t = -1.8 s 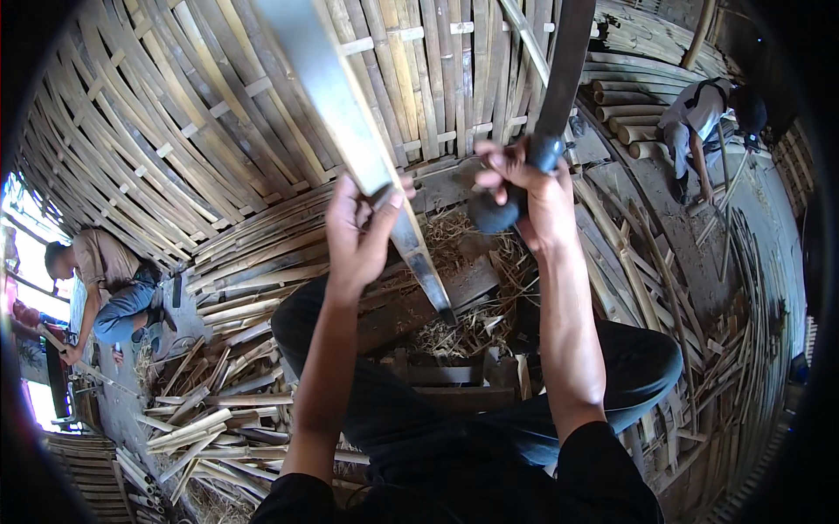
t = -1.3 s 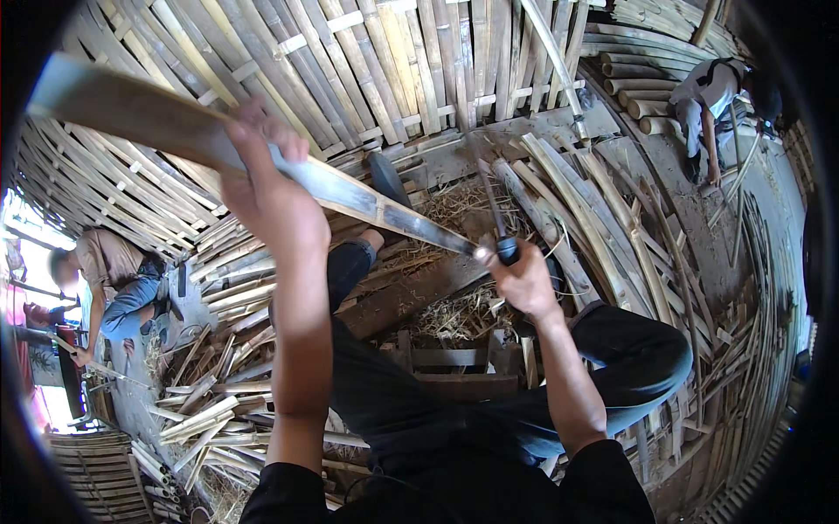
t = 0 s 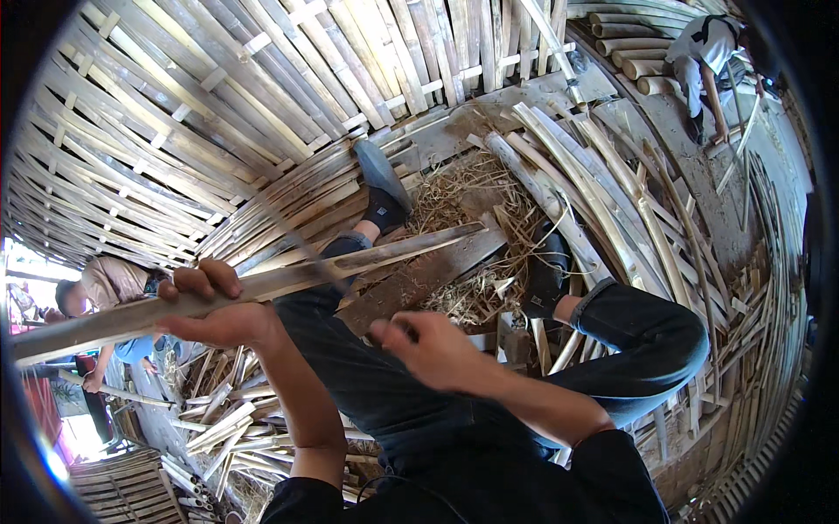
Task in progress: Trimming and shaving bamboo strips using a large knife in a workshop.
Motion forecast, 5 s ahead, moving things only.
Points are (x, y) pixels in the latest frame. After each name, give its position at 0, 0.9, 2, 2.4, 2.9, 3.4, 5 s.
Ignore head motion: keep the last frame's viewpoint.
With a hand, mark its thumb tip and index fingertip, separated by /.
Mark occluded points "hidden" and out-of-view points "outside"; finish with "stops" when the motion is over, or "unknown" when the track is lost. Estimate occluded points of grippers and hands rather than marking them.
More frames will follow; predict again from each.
large knife with dark handle: (334, 279) (314, 303) (395, 228) (507, 247) (459, 239) (470, 258) (532, 206)
flat bamboo strip: (269, 284) (275, 311) (246, 327) (235, 219) (602, 153) hidden hidden
left hand: (154, 323)/(175, 278) (174, 358)/(193, 321) (136, 372)/(159, 338) (119, 351)/(137, 311) (600, 176)/(559, 166) (369, 151)/(352, 147) unknown
right hand: (381, 317)/(403, 343) (365, 340)/(397, 346) (428, 266)/(444, 278) (508, 255)/(490, 279) (460, 277)/(455, 306) (470, 297)/(465, 315) (523, 251)/(506, 272)

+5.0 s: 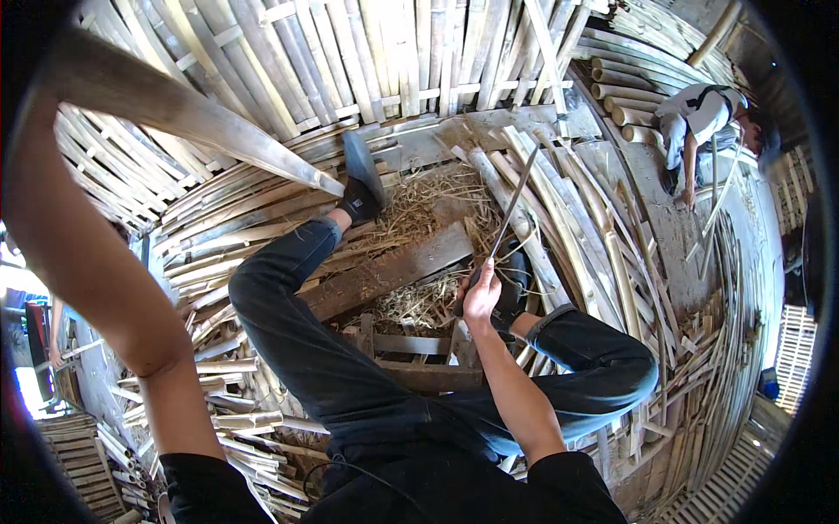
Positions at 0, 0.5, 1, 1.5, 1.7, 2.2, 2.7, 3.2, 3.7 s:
large knife with dark handle: (507, 219) (493, 217) (483, 202) (460, 202) (459, 190) (418, 184) (407, 182) (410, 179) (429, 192)
flat bamboo strip: hidden hidden (240, 151) (288, 103) (309, 79) (297, 87) (282, 92) (270, 100) (282, 92)
right hand: (493, 260)/(473, 277) (468, 251)/(470, 263) (476, 254)/(478, 266) (463, 262)/(463, 273) (467, 240)/(470, 266) (419, 221)/(425, 237) (413, 210)/(417, 233) (415, 209)/(420, 233) (427, 208)/(430, 233)

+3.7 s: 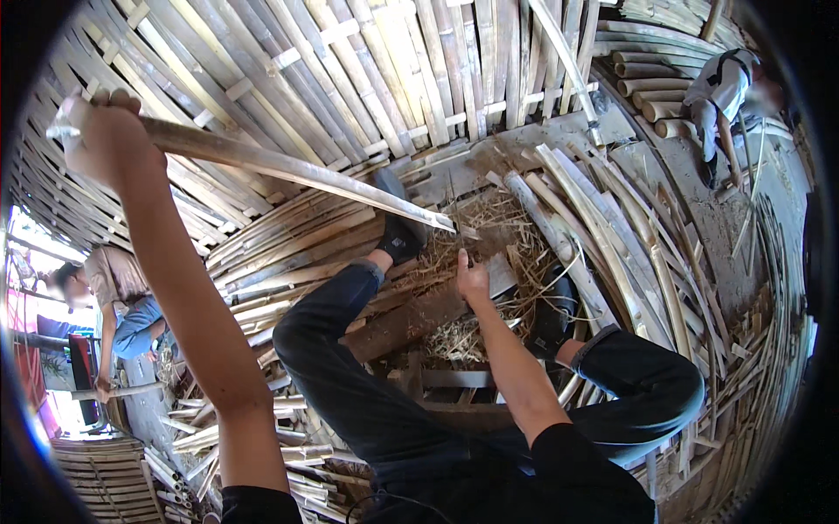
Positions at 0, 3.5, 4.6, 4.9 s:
large knife with dark handle: (459, 228) (400, 263) (481, 303) (484, 301)
flat bamboo strip: (282, 165) (295, 220) (286, 277) (293, 284)
left hand: (77, 103)/(96, 91) (44, 131)/(46, 159) (55, 248)/(65, 261) (68, 245)/(78, 267)
right hand: (459, 245)/(465, 269) (430, 312)/(436, 320) (475, 315)/(491, 323) (496, 324)/(503, 318)

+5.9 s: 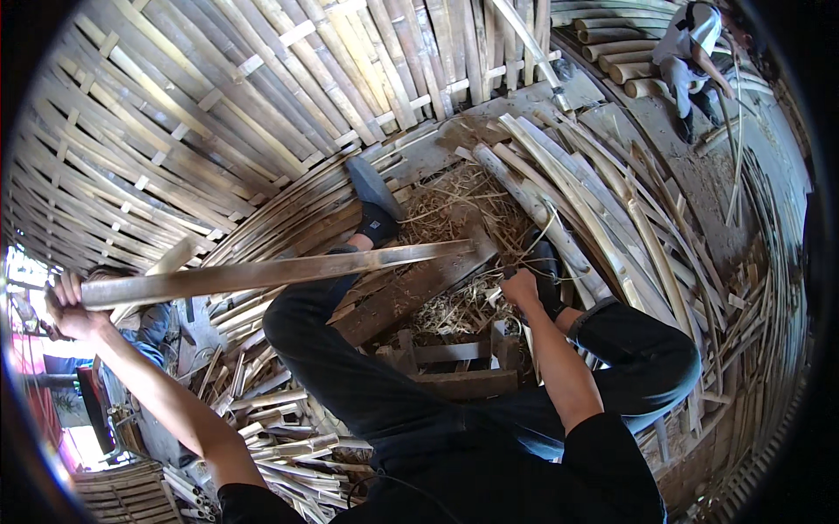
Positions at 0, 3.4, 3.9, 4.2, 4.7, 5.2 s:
large knife with dark handle: (505, 262) (428, 150) (399, 147) (427, 200) (463, 221) (441, 211)
flat bamboo strip: (269, 272) (273, 134) (252, 161) (243, 174) (256, 186) (263, 184)
left hand: (49, 286)/(61, 300) (61, 84)/(81, 63) (64, 136)/(79, 120) (69, 162)/(86, 148) (83, 174)/(96, 165) (77, 171)/(88, 158)
right hand: (502, 282)/(514, 279) (434, 219)/(428, 252) (418, 216)/(421, 243) (438, 223)/(461, 247) (469, 246)/(478, 269) (447, 233)/(462, 247)

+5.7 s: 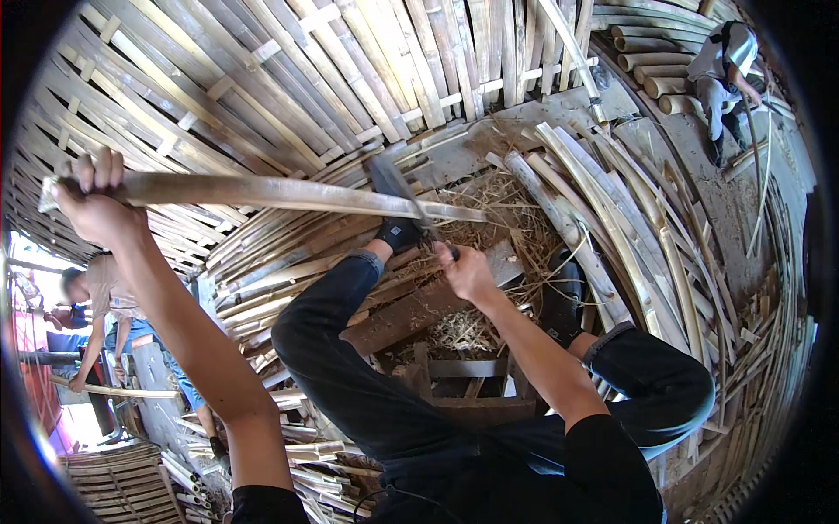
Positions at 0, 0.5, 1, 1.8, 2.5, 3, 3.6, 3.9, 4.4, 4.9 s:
large knife with dark handle: (419, 212) (494, 210) (534, 93) outside (510, 145) (471, 216) (410, 300) (379, 288) (349, 296) (443, 259)
flat bamboo strip: (269, 193) (279, 258) (326, 210) (446, 100) (242, 217) (261, 221) (281, 234) (264, 237) (252, 244) (263, 265)
left hand: (73, 172)/(86, 162) (80, 307)/(92, 291) (157, 379)/(158, 351) (337, 125)/(355, 60) (236, 179)/(298, 194) (211, 182)/(273, 215) (188, 227)/(266, 224) (179, 246)/(252, 222) (203, 267)/(241, 179) (196, 285)/(231, 209)
right hand: (450, 247)/(462, 262) (486, 252)/(499, 266) (445, 130)/(453, 138) (464, 170)/(508, 150) (526, 273)/(526, 259) (500, 295)/(502, 324) (439, 367)/(456, 372) (420, 356)/(437, 357) (412, 382)/(433, 381) (468, 331)/(486, 329)

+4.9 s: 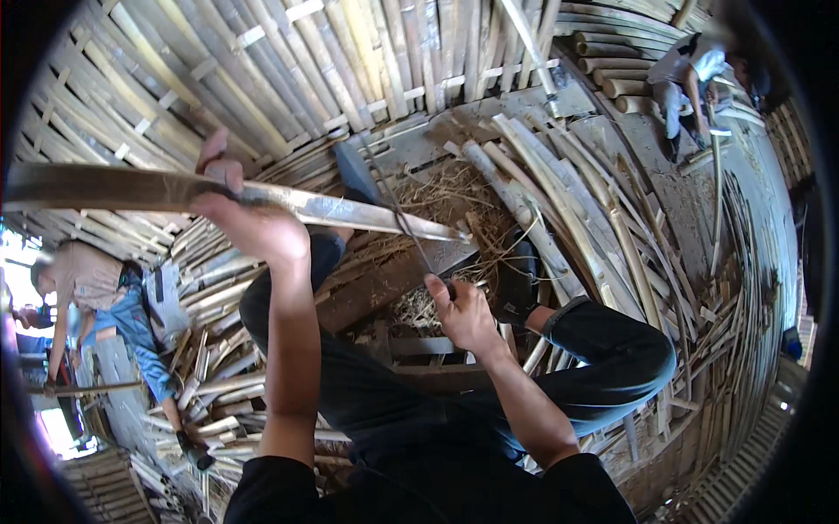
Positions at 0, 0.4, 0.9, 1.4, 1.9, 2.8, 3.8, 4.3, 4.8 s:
large knife with dark handle: (404, 223) (477, 247) (461, 246) (470, 245) (452, 258) (450, 257) (442, 256) (369, 234) (466, 240)
flat bamboo strip: (249, 196) (239, 210) (257, 226) (248, 232) (252, 239) (256, 254) (257, 255) (249, 261) (232, 249)
left hand: (187, 207)/(224, 147) (176, 214)/(220, 177) (166, 229)/(197, 183) (127, 226)/(182, 215) (145, 240)/(183, 236) (165, 270)/(192, 260) (174, 273)/(195, 261) (176, 269)/(189, 210) (150, 272)/(189, 234)
right hand: (430, 288)/(446, 293) (474, 266)/(490, 286) (465, 263)/(477, 284) (472, 264)/(480, 279) (457, 270)/(469, 288) (461, 278)/(482, 293) (452, 269)/(470, 291) (420, 274)/(438, 292) (471, 273)/(477, 273)

